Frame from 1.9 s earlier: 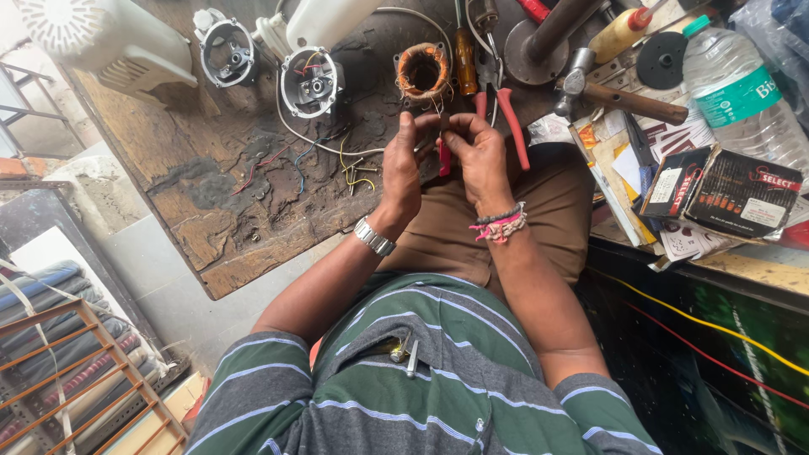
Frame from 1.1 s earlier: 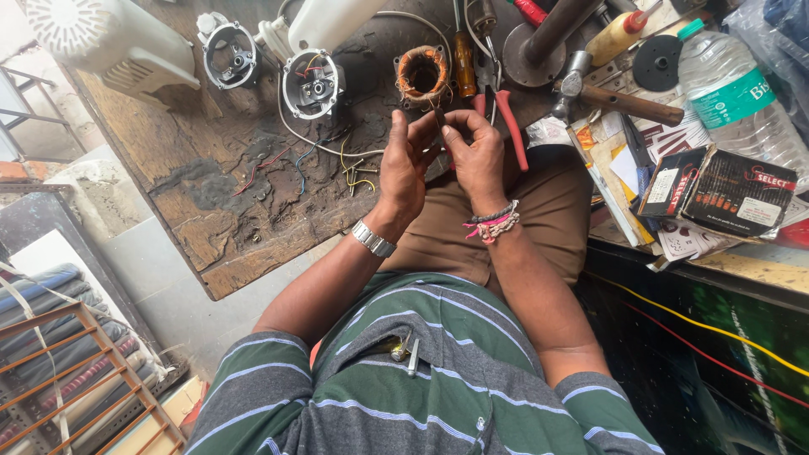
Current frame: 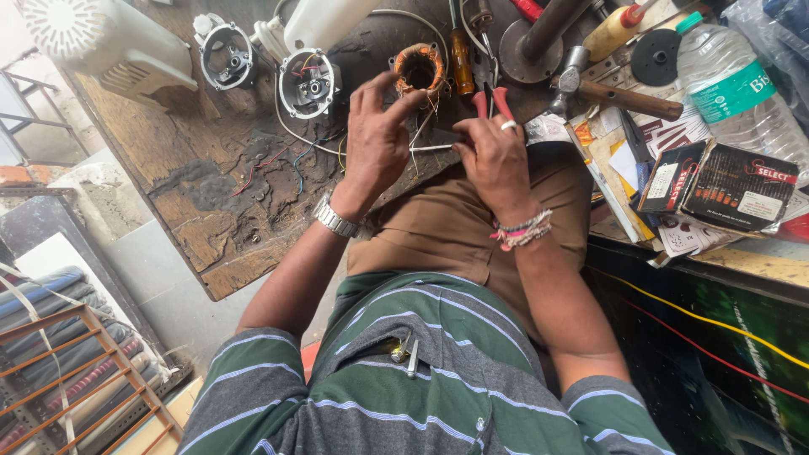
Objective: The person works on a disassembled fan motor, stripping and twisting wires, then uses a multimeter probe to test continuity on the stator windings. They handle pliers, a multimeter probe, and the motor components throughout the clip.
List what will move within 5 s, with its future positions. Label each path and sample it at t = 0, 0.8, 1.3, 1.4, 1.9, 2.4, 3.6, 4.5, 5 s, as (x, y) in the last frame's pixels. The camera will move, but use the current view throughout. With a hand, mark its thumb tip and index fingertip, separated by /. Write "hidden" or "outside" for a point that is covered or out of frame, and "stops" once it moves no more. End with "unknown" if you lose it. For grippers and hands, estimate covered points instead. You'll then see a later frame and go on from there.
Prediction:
left hand: (394, 126)/(421, 96) (404, 135)/(441, 105) (408, 158)/(445, 138) (409, 169)/(439, 152) (405, 126)/(413, 81) (428, 109)/(421, 22) (447, 101)/(440, 92) (444, 102)/(436, 94) (445, 106)/(439, 100)
right hand: (453, 147)/(458, 130) (449, 115)/(463, 112) (458, 138)/(472, 131) (462, 152)/(469, 147) (440, 152)/(431, 140) (464, 129)/(467, 122) (464, 95)/(463, 99) (459, 95)/(462, 84) (454, 106)/(457, 83)

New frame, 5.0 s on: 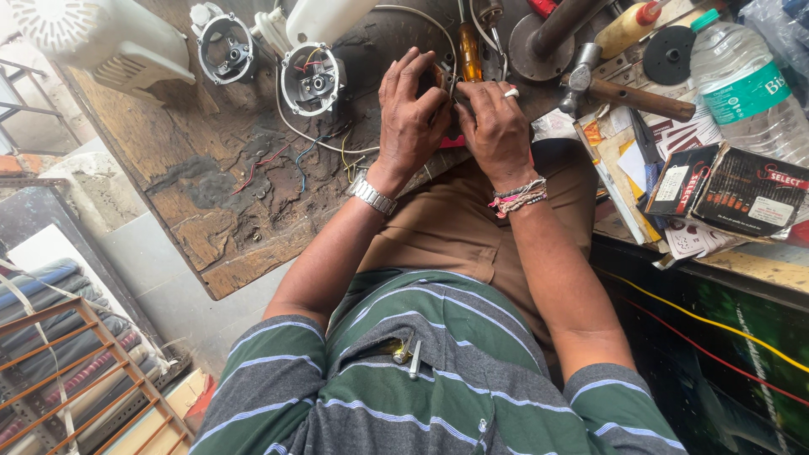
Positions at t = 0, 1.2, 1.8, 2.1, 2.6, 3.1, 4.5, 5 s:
right hand: (458, 107)/(461, 84) (461, 109)/(469, 88) (457, 115)/(470, 96) (454, 103)/(458, 99) (456, 108)/(464, 90) (452, 110)/(471, 95) (451, 109)/(462, 100) (458, 111)/(463, 96)

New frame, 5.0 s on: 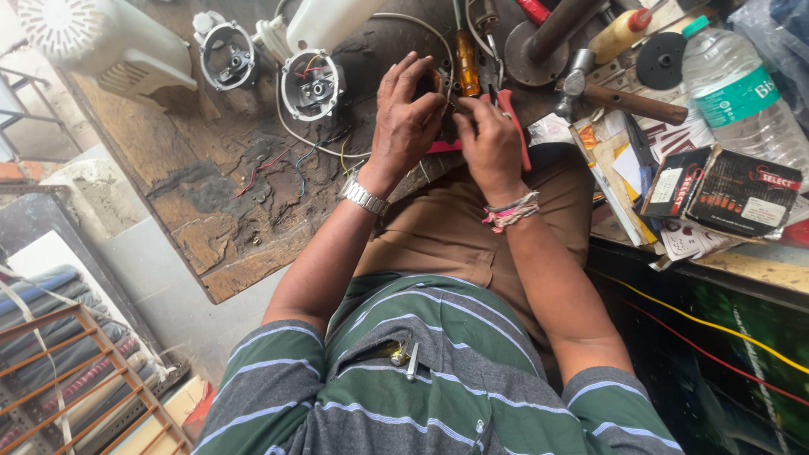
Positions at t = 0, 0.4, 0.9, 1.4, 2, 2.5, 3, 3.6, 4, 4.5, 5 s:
copper-wound motor stator: (429, 83) (430, 84) (429, 86) (428, 86) (429, 87) (427, 87) (426, 85) (420, 85) (412, 86) stops
small knife with pink-red handle: (437, 147) (437, 147) (437, 147) (437, 147) (437, 147) (437, 147) (437, 147) (426, 148) (428, 150) (484, 148) (477, 132)
left hand: (442, 111)/(441, 102) (440, 110)/(441, 101) (441, 112)/(441, 103) (439, 110)/(438, 103) (439, 110)/(440, 102) (438, 113)/(439, 104) (437, 112)/(437, 101) (419, 118)/(418, 35) (383, 110)/(378, 94) (433, 125)/(428, 121) (433, 129)/(435, 126)
right hand: (458, 116)/(463, 101) (461, 106)/(450, 118) (453, 108)/(447, 114) (452, 112)/(458, 106) (452, 113)/(459, 106) (454, 116)/(458, 108) (448, 110)/(449, 118) (440, 146)/(434, 136) (437, 151)/(436, 148) (478, 151)/(478, 133) (476, 135)/(477, 127)

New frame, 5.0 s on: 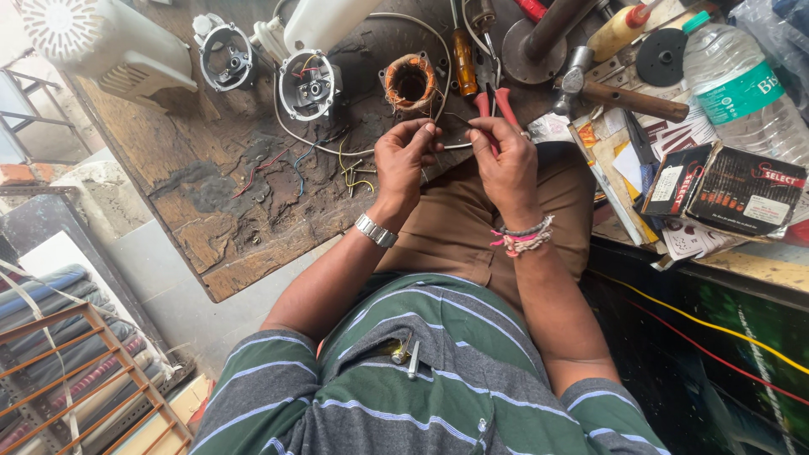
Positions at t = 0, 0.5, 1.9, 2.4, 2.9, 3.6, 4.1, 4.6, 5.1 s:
small knife with pink-red handle: (473, 128) (444, 128) (454, 121) hidden hidden hidden hidden hidden hidden
left hand: (430, 126)/(433, 123) (426, 127)/(428, 123) (424, 133)/(426, 124) (426, 148)/(429, 116) (428, 155)/(434, 119) stops
right hand: (473, 131)/(475, 122) (456, 134)/(446, 122) (464, 131)/(459, 118) (449, 138)/(447, 127) (455, 137)/(450, 126) (453, 128)/(448, 118) stops

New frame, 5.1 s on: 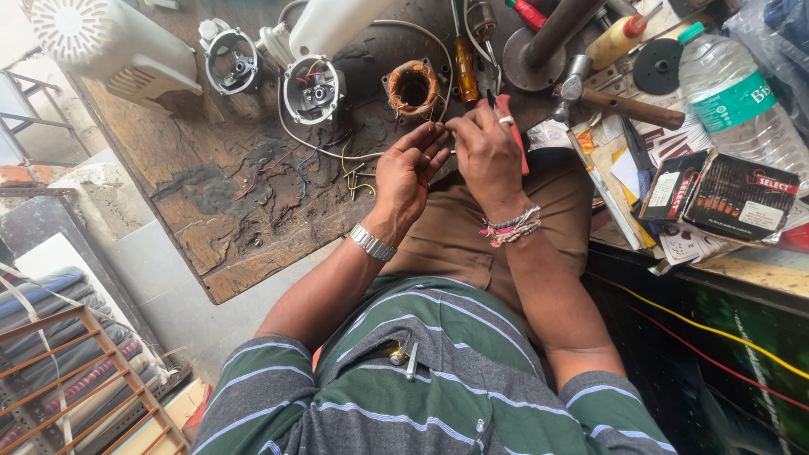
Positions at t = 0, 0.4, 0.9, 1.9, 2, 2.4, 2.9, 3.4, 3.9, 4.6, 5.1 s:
small knife with pink-red handle: hidden (448, 133) (441, 134) (483, 131) (484, 130) (461, 104) (467, 125) (461, 144) (460, 135) (454, 107) (468, 123)
left hand: (425, 158)/(433, 124) (423, 157)/(428, 122) (423, 160)/(427, 120) (445, 142)/(452, 128) (443, 144)/(444, 116) (446, 149)/(442, 104) (448, 162)/(450, 124) (450, 159)/(443, 107) (444, 163)/(441, 120) (445, 162)/(440, 111) (446, 173)/(449, 126)
right hand: (456, 132)/(451, 125) (451, 137)/(454, 130) (443, 139)/(447, 134) (480, 134)/(484, 131) (483, 129)/(489, 123) (468, 107)/(464, 98) (479, 120)/(472, 116) (456, 118)/(455, 111) (460, 127)/(457, 116) (466, 104)/(458, 99) (478, 116)/(470, 113)

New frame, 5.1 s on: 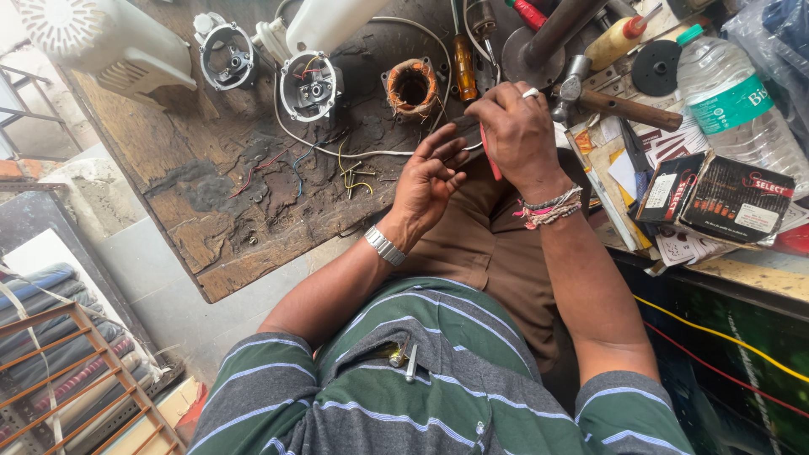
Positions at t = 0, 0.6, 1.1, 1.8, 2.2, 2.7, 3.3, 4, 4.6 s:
small knife with pink-red handle: (469, 121) (465, 125) (446, 143) (459, 145) (467, 146) (468, 143) (468, 139) (454, 137) hidden
left hand: (446, 171)/(450, 124) (445, 168)/(449, 121) (434, 167)/(436, 109) (435, 166)/(450, 108) (446, 175)/(449, 124) (442, 158)/(444, 109) (448, 168)/(440, 114) (441, 175)/(442, 115) (441, 154)/(446, 109)
right hand: (480, 114)/(471, 111) (484, 118)/(471, 112) (455, 132)/(460, 125) (451, 122)/(451, 112) (473, 128)/(476, 116) (469, 104)/(459, 98) (471, 119)/(471, 104) (458, 122)/(453, 111) (453, 97)/(457, 98)

